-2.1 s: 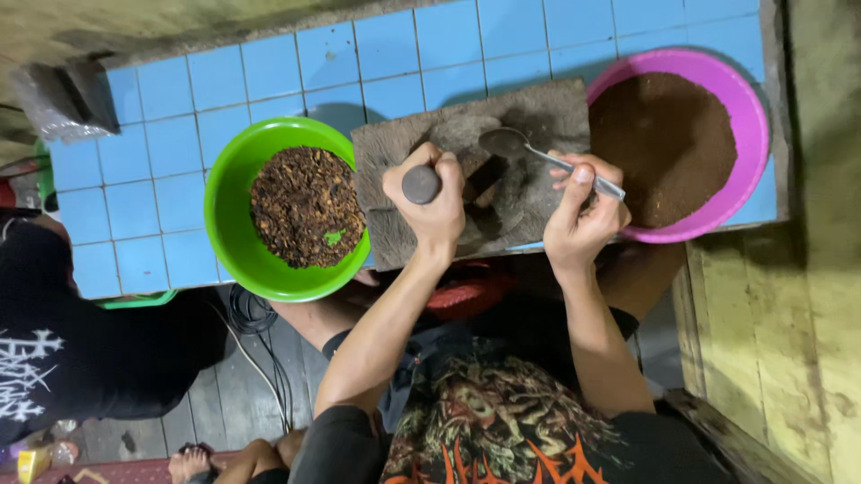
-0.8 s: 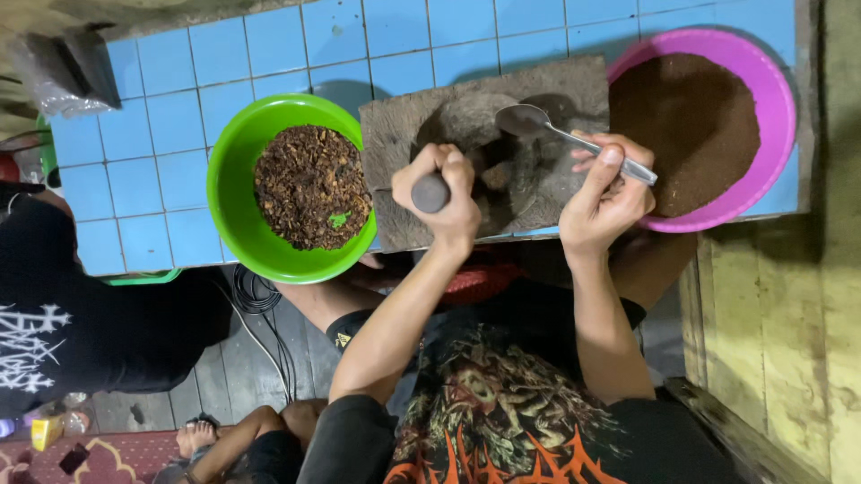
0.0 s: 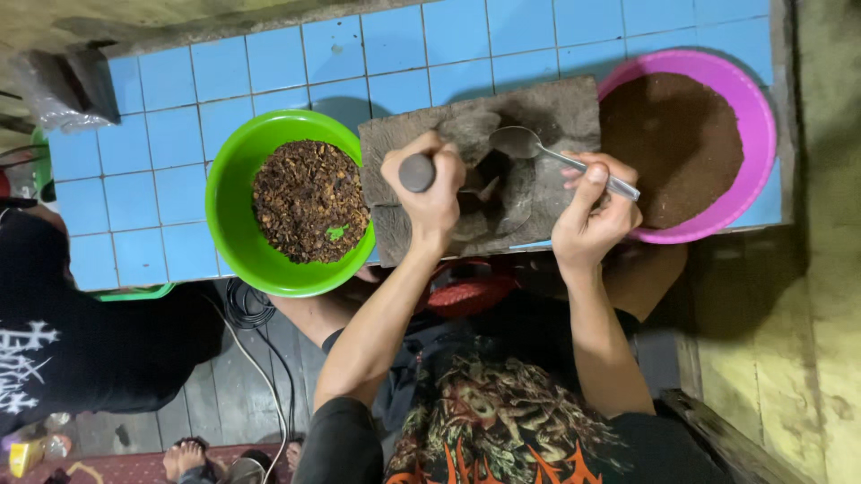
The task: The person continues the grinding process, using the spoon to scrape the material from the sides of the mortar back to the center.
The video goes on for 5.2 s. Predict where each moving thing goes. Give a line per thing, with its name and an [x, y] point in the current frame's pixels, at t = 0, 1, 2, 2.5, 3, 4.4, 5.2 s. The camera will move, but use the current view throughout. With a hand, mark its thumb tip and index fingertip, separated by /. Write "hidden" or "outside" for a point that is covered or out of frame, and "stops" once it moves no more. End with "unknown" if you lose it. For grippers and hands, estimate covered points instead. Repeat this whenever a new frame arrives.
dark metal pestle: [425, 177] [406, 198] [431, 186] [431, 180] [400, 199] [439, 168] [446, 165]
left hand: [454, 147]/[452, 183] [455, 171]/[438, 208] [461, 163]/[454, 193] [455, 151]/[450, 184] [432, 161]/[428, 209] [460, 135]/[458, 173] [470, 136]/[463, 172]

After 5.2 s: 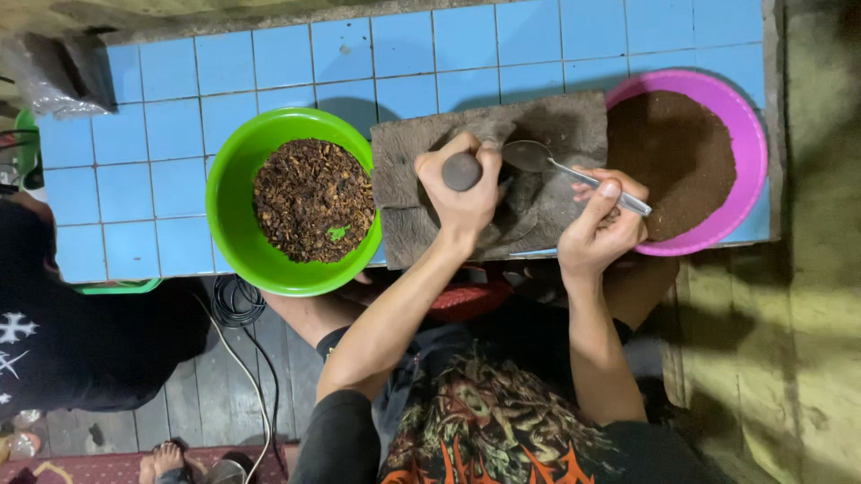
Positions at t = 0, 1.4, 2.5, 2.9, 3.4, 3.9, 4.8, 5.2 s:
dark metal pestle: [463, 172] [448, 171] [437, 163] [446, 157] [458, 164] [425, 178] [458, 166] [427, 179]
left hand: [488, 144]/[479, 180] [474, 143]/[469, 177] [469, 125]/[460, 166] [474, 135]/[469, 165] [478, 136]/[475, 172] [450, 141]/[455, 176] [491, 150]/[474, 179] [471, 148]/[453, 187]

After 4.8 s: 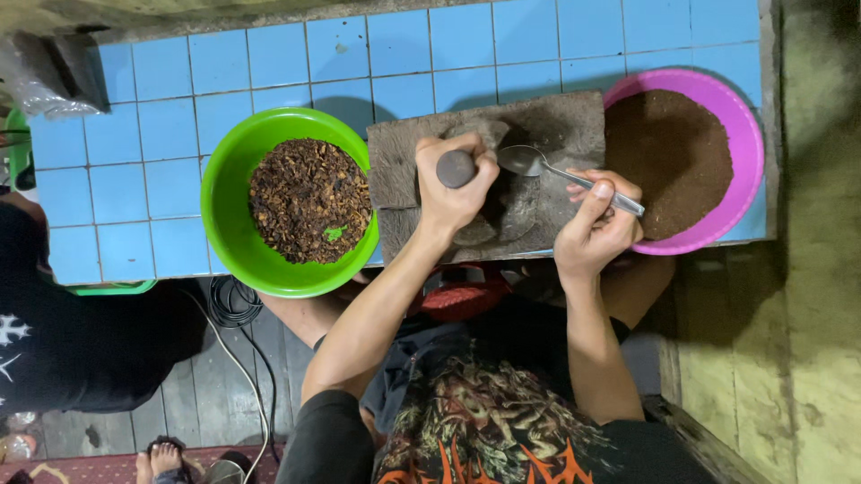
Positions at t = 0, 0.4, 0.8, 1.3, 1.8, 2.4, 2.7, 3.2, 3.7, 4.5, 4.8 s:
dark metal pestle: [456, 169] [425, 183] [450, 162] [445, 152] [422, 156] [395, 192] [375, 194] [368, 199] stops
metal spoon: [566, 176] [566, 175] [566, 176] [564, 173] [564, 176] [557, 190] [503, 205] [509, 192] stops
left hand: [489, 153]/[472, 182] [469, 153]/[452, 191] [486, 151]/[473, 176] [466, 128]/[460, 167] [445, 119]/[436, 162] [335, 171]/[344, 202] [259, 186]/[275, 217] [260, 196]/[278, 222] stops
right hand: [607, 182]/[589, 176] [608, 183]/[589, 177] [609, 183]/[591, 176] [606, 178]/[588, 174] [608, 181]/[588, 178] [588, 190]/[579, 184] [512, 209]/[511, 208] [528, 192]/[524, 187] [538, 195]/[538, 192] [540, 185]/[538, 177] [543, 184]/[538, 175]

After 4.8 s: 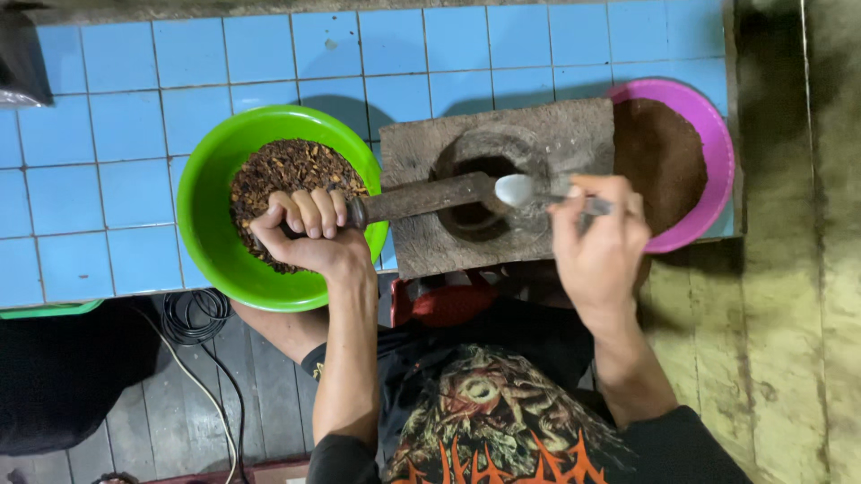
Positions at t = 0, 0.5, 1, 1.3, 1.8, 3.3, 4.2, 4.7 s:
metal spoon: [546, 198] [535, 183] [539, 199] [520, 201] [508, 207] [503, 173] [506, 173] [510, 166]
left hand: [275, 207]/[296, 234] [279, 207]/[296, 233] [277, 205]/[296, 233] [278, 207]/[295, 234] [274, 224]/[301, 248] stops
right hand: [575, 189]/[571, 181] [557, 177]/[553, 170] [556, 199]/[553, 193] [533, 189]/[531, 181] [533, 215]/[524, 210] [535, 186]/[521, 181] [538, 179]/[532, 174] [544, 164]/[542, 163]

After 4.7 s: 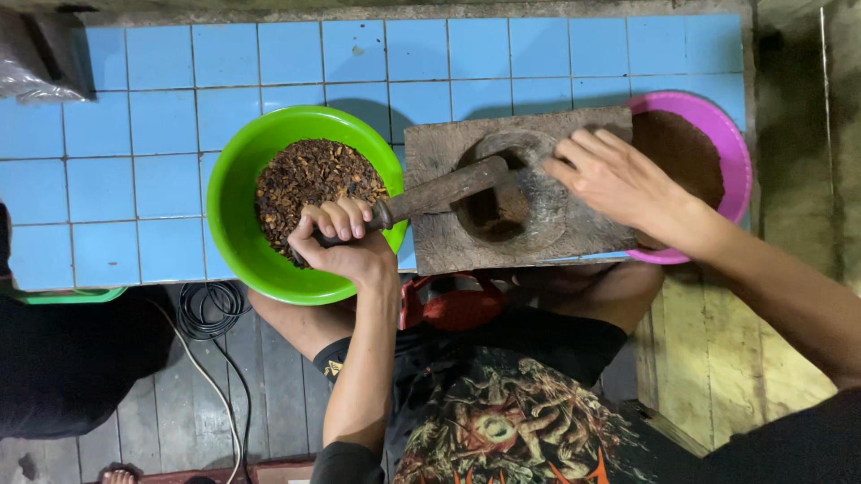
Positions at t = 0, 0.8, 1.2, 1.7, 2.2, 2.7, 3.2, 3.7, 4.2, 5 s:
metal spoon: [530, 171] [527, 177] [535, 196] [531, 186] [545, 194] [531, 204] [535, 205] [545, 182] [532, 200] [527, 192]
right hand: [564, 169]/[561, 168] [558, 180]/[563, 175] [559, 211]/[563, 205] [551, 191]/[562, 195] [579, 196]/[585, 200] [550, 209]/[563, 210] [555, 202]/[569, 210] [571, 194]/[571, 195] [558, 214]/[556, 216] [566, 198]/[550, 199]

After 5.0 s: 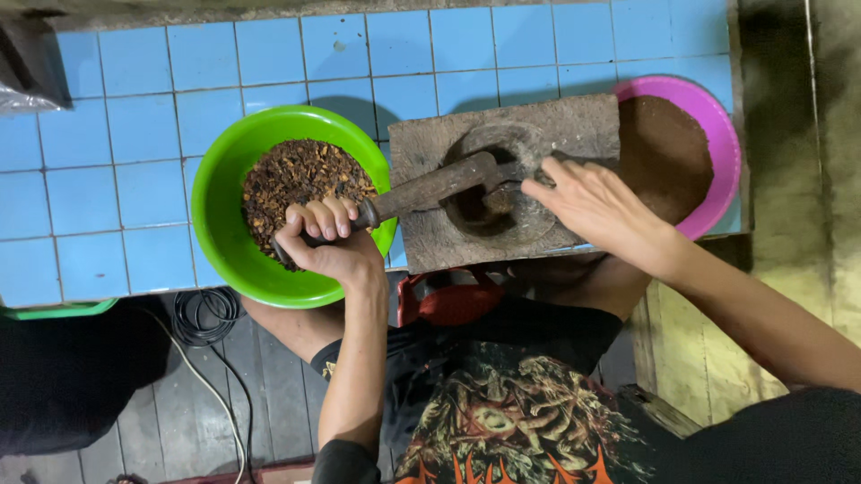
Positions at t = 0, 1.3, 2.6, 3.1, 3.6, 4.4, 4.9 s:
metal spoon: [514, 184] [521, 159] [500, 177] [502, 199] [517, 191] [525, 170] [524, 165]
right hand: [553, 189]/[537, 190] [560, 169]/[536, 165] [525, 209]/[506, 198] [541, 223]/[521, 217] [535, 198]/[551, 203] [545, 178]/[542, 177] [551, 179]/[551, 176]

